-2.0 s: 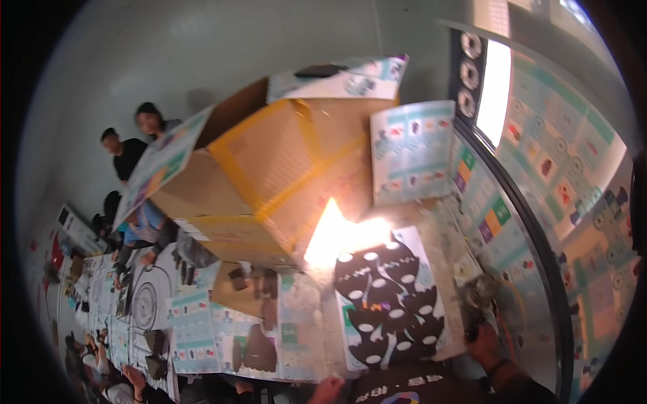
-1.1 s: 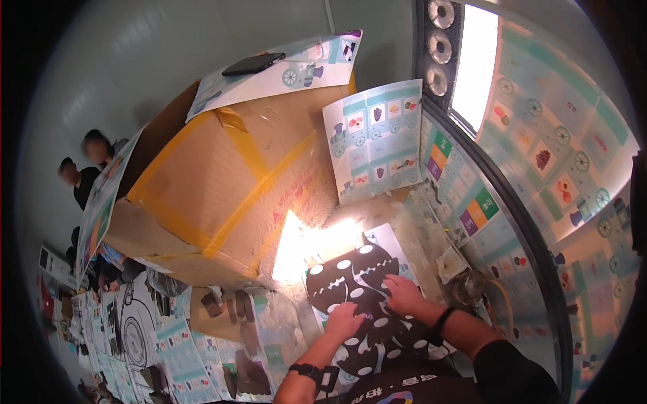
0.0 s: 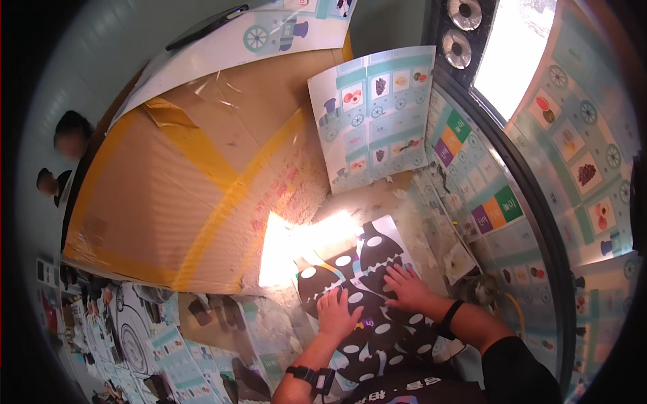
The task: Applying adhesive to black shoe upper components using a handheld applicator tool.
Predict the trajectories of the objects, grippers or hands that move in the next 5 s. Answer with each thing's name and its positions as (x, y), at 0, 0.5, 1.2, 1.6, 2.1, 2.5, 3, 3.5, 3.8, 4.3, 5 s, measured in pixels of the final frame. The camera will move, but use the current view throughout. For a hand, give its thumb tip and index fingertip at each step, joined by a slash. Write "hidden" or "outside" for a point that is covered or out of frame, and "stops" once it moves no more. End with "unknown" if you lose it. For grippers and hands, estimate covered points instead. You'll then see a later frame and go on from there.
left hand: (362, 309)/(345, 289) (358, 323)/(338, 304) (363, 353)/(353, 333) (366, 358)/(358, 341) (358, 344)/(350, 333) (353, 341)/(341, 327) (352, 342)/(338, 326) (358, 362)/(349, 345) (365, 366)/(353, 348) (361, 363)/(349, 347) (374, 387)/(369, 373)
right hand: (388, 304)/(387, 277) (392, 307)/(392, 281) (388, 338)/(383, 314) (393, 354)/(386, 331) (373, 331)/(368, 307) (380, 325)/(380, 297) (393, 310)/(396, 283) (409, 325)/(408, 304) (417, 338)/(418, 317) unknown

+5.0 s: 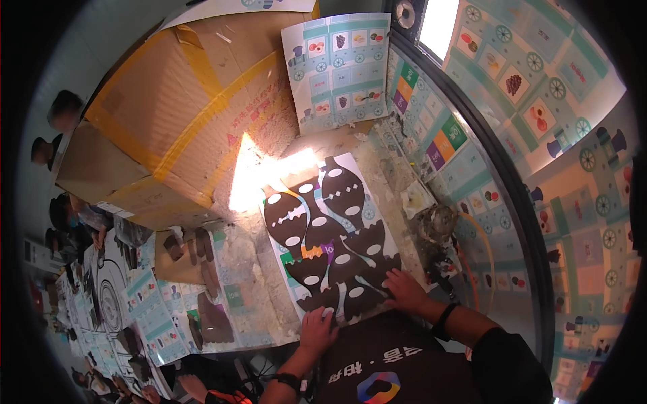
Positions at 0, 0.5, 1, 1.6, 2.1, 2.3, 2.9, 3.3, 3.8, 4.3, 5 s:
adhesive spray gun with hoses: (440, 265) (440, 265) (440, 265) (440, 265) (440, 260) (436, 256) (415, 206) (336, 205) (336, 212) (300, 165) (287, 194)
left hand: (337, 330)/(331, 313) (339, 295)/(338, 276) (339, 299)/(335, 280) (318, 337)/(311, 329) (302, 332)/(302, 329) (295, 329)/(294, 324) (283, 317)/(281, 313) (291, 290)/(288, 285) (299, 299)/(296, 295) (292, 269)/(286, 263) (309, 239)/(289, 219)
right hand: (387, 303)/(386, 281) (375, 321)/(366, 300) (374, 318)/(371, 293) (406, 309)/(407, 289) (440, 286)/(447, 267) (440, 279)/(446, 263) (416, 222)/(411, 213) (351, 226)/(344, 222) (346, 223)/(340, 219) (308, 187)/(304, 187) (294, 203)/(301, 200)

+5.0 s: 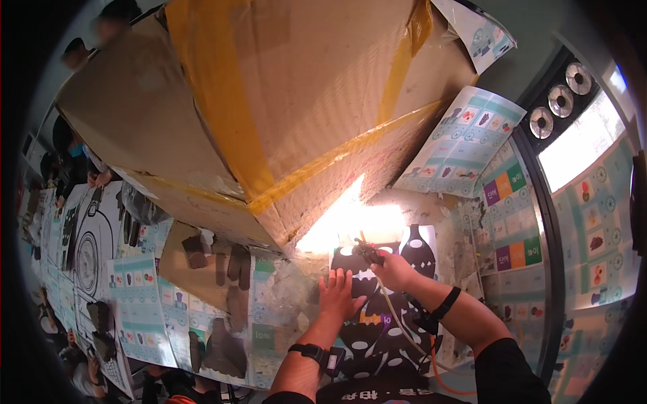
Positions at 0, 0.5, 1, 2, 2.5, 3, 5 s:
adhesive spray gun with hoses: (369, 254) (368, 255) (371, 252) (376, 253) (374, 261) (379, 253) (413, 253)
right hand: (373, 266)/(376, 261) (377, 268)/(379, 261) (378, 267)/(379, 258) (382, 266)/(387, 256) (384, 271)/(386, 267) (383, 266)/(387, 257) (415, 268)/(414, 262)

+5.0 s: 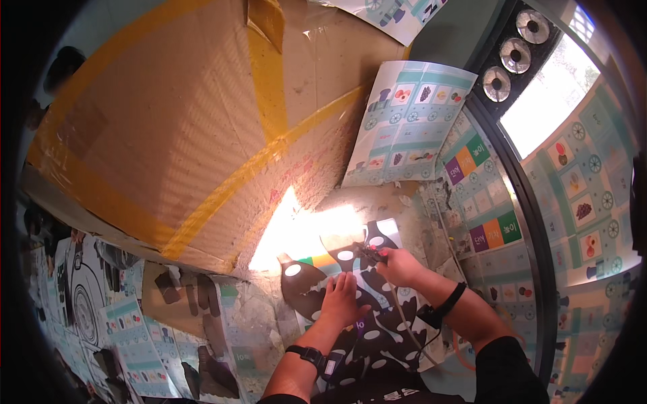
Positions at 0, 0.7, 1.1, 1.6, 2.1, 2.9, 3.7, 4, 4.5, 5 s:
adhesive spray gun with hoses: (372, 254) (375, 259) (371, 262) (373, 257) (372, 252) (371, 264) (419, 251) (408, 248) stops
right hand: (378, 268)/(378, 262) (383, 268)/(384, 263) (378, 272)/(378, 266) (380, 266)/(380, 260) (380, 264)/(381, 259) (380, 274)/(380, 269) (417, 260)/(412, 263) (409, 256)/(409, 254) stops

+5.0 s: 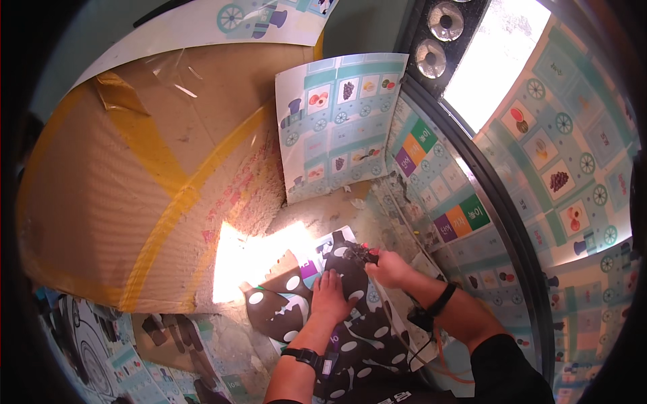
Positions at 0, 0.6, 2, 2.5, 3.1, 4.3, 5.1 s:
adhesive spray gun with hoses: (363, 255) (369, 255) (371, 256) (367, 247) (370, 279) (307, 331) (316, 328)
right hand: (367, 263)/(372, 261) (375, 267)/(378, 264) (377, 268)/(381, 264) (369, 259)/(375, 257) (373, 291)/(370, 286) (322, 340)/(319, 329) (328, 337)/(330, 328)

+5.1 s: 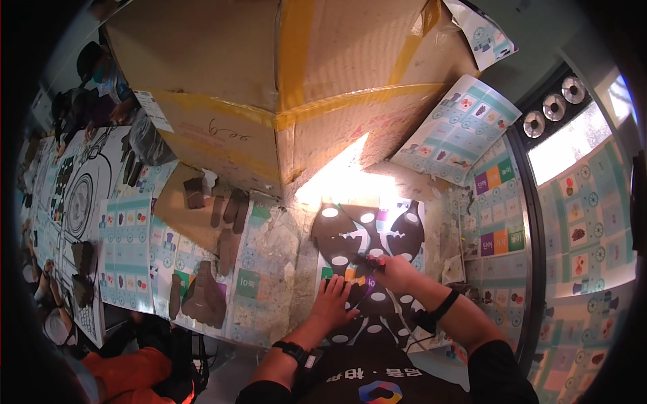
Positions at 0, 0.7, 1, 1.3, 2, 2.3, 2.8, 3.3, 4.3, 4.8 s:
adhesive spray gun with hoses: (368, 263) (361, 267) (363, 272) (367, 262) (392, 255) (397, 263) (393, 259) (391, 261) (393, 268) (395, 265)
right hand: (375, 274)/(379, 269) (369, 278)/(372, 273) (372, 282)/(375, 276) (371, 273)/(375, 269) (396, 268)/(397, 265) (402, 274)/(403, 271) (396, 269)/(398, 269) (393, 271)/(396, 270) (398, 277)/(400, 276) (400, 274)/(402, 272)

